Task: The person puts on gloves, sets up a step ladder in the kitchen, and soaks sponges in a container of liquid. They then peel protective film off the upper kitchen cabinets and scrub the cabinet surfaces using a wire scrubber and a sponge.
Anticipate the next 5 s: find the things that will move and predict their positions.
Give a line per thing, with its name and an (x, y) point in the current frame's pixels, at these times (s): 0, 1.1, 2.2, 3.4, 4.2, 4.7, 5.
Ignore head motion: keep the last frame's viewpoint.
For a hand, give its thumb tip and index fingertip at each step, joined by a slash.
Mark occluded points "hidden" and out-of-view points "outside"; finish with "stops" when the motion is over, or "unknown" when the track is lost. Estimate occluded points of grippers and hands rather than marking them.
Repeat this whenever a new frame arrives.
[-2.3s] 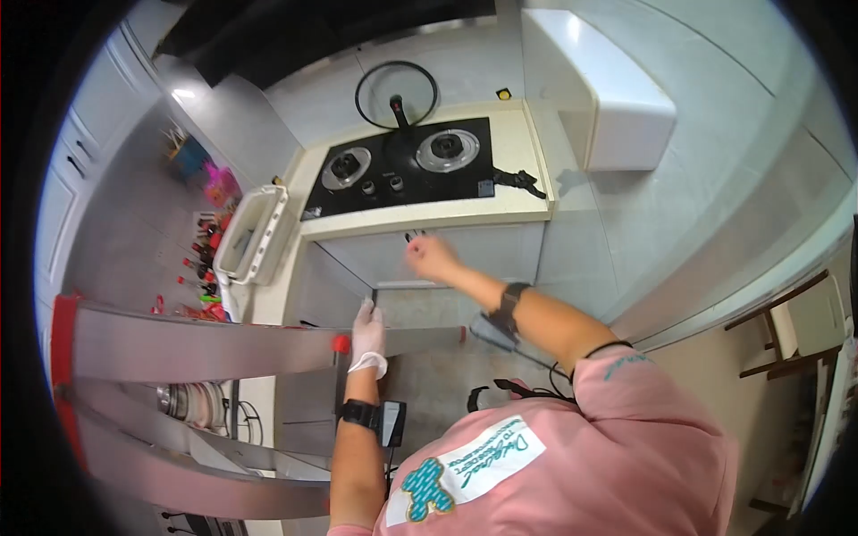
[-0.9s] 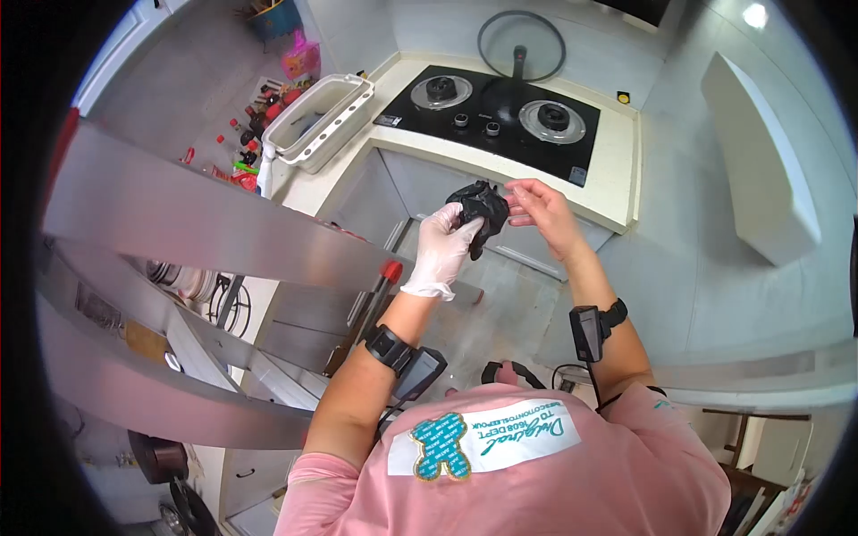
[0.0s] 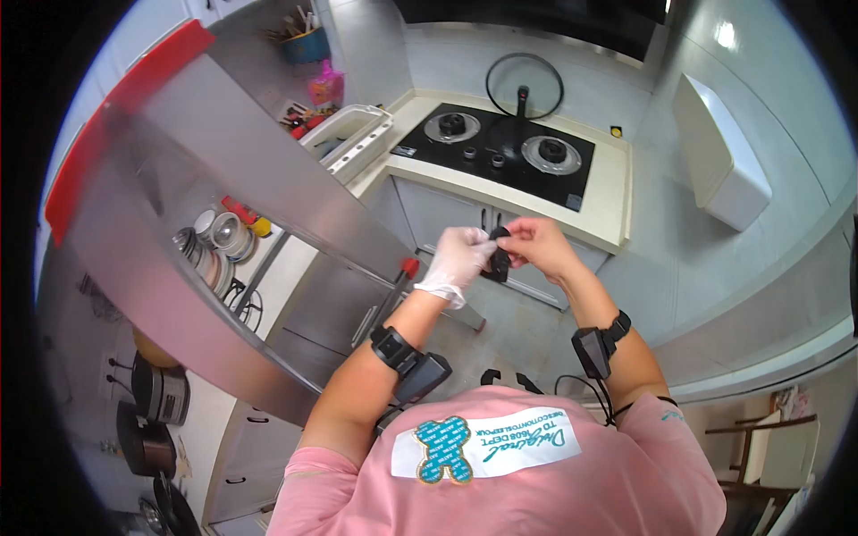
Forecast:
black rubber glove: (499, 255) (514, 210) (499, 227) (509, 243) (505, 275) (505, 276) (522, 269)
left hand: (495, 238)/(491, 248) (511, 260)/(508, 257) (496, 244)/(492, 246) (499, 259)/(490, 266) (500, 258)/(483, 263) (483, 224)/(467, 242) (479, 224)/(469, 218)
right hand: (502, 237)/(503, 234) (527, 219)/(516, 198) (502, 237)/(500, 247) (513, 247)/(505, 255) (500, 267)/(493, 271) (508, 259)/(490, 263) (522, 251)/(503, 252)

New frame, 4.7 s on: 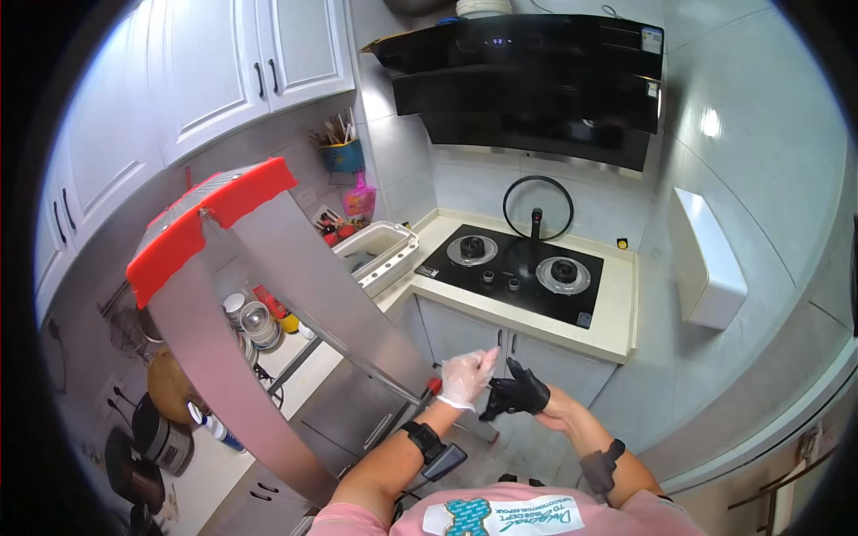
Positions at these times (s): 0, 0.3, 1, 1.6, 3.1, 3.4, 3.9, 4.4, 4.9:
black rubber glove: (517, 393) (532, 388) (516, 385) (531, 355) (554, 363) (529, 360) (537, 351) (543, 364) (536, 351)
left hand: (499, 350)/(485, 365) (496, 350)/(487, 345) (489, 335)/(472, 347) (541, 387)/(539, 373) (515, 381)/(510, 374) (545, 385)/(541, 382) (551, 384)/(540, 387) (554, 403)/(544, 398) (525, 349)/(500, 346)
right hand: (519, 380)/(504, 383) (532, 372)/(516, 373) (516, 380)/(503, 381) (548, 336)/(525, 347) (573, 338)/(547, 339) (535, 347)/(524, 352) (532, 350)/(519, 349) (536, 348)/(522, 357) (506, 353)/(515, 333)

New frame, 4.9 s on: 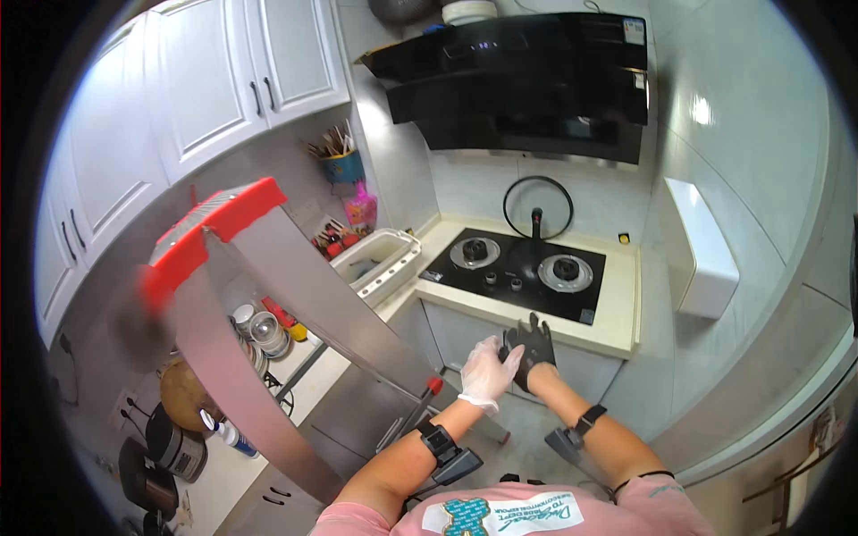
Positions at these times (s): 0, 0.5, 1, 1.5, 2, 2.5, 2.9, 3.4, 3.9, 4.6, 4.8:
black rubber glove: (532, 348) (521, 372) (536, 362) (540, 367) (541, 373) (536, 363) (528, 362) (522, 355) (517, 326) (520, 343) (521, 347)
left hand: (519, 347)/(496, 344) (490, 338)/(496, 353) (532, 382)/(527, 377) (523, 392)/(519, 390) (529, 401)/(523, 400) (533, 384)/(526, 375) (521, 384)/(523, 382) (521, 391)/(515, 383) (527, 387)/(528, 392) (520, 369)/(513, 357) (514, 370)/(512, 364)
right hand: (503, 352)/(512, 332) (486, 389)/(493, 353) (510, 393)/(514, 377) (522, 401)/(525, 401) (520, 405)/(524, 402) (515, 362)/(517, 351) (521, 334)/(511, 335) (525, 322)/(505, 328) (534, 288)/(515, 277) (503, 318)/(498, 327) (504, 325)/(503, 331)

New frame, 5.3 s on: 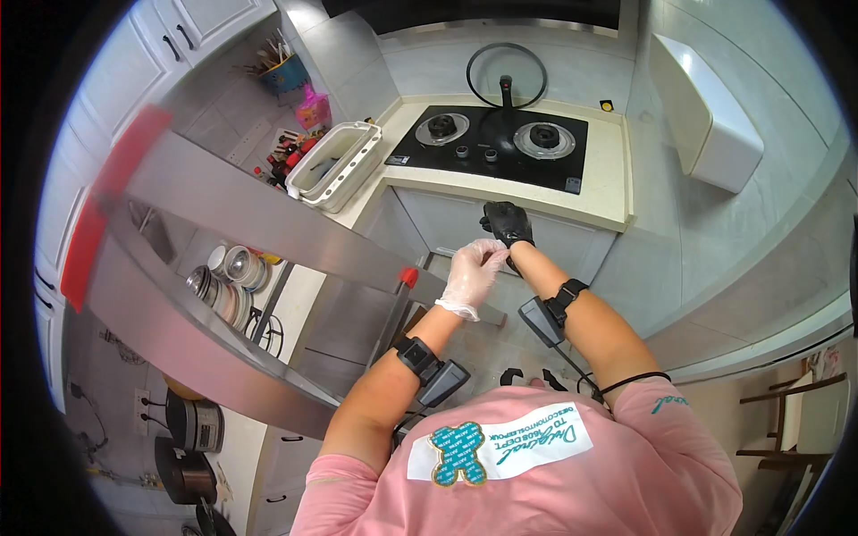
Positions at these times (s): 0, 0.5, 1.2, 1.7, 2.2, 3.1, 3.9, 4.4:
tall white spray bottle: (256, 269) (256, 269) (256, 269) (256, 269) (256, 269) (281, 208) (280, 224) (258, 264)
left hand: (506, 250)/(503, 250) (521, 250)/(517, 251) (467, 254)/(468, 237) (123, 371)/(89, 350) (191, 362)/(166, 371) (171, 391)/(163, 404) (176, 406)/(182, 410) (185, 457)/(193, 455)
right hand: (482, 197)/(481, 205) (476, 220)/(481, 223) (476, 242)/(483, 246) (416, 218)/(423, 229) (350, 232)/(357, 242) (306, 193)/(288, 185) (261, 212)/(261, 213) (235, 256)/(235, 259)

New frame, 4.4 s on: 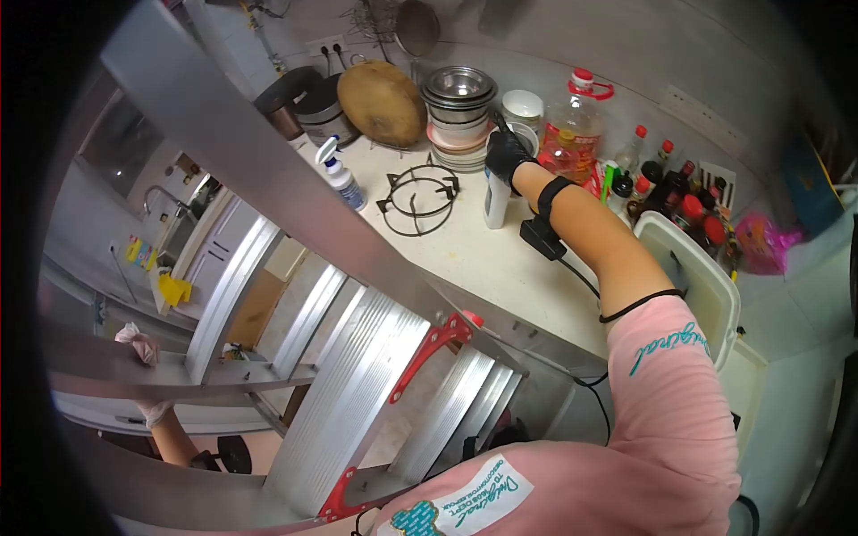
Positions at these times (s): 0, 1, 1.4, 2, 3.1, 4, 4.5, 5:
tall white spray bottle: (497, 196) (495, 177) stops
white spray bottle with blue label: (343, 182) hidden hidden (504, 240) (517, 227) stops
left hand: (114, 350)/(127, 332) (125, 359)/(136, 349) (127, 355)/(139, 346) (131, 352)/(142, 337) (134, 305)/(147, 283) (116, 411)/(123, 385) unknown
right hand: (499, 155)/(497, 154) (318, 152)/(313, 146) (329, 175)/(329, 171) (503, 212)/(495, 207) (434, 361)/(447, 329) (531, 442)/(528, 367) unknown

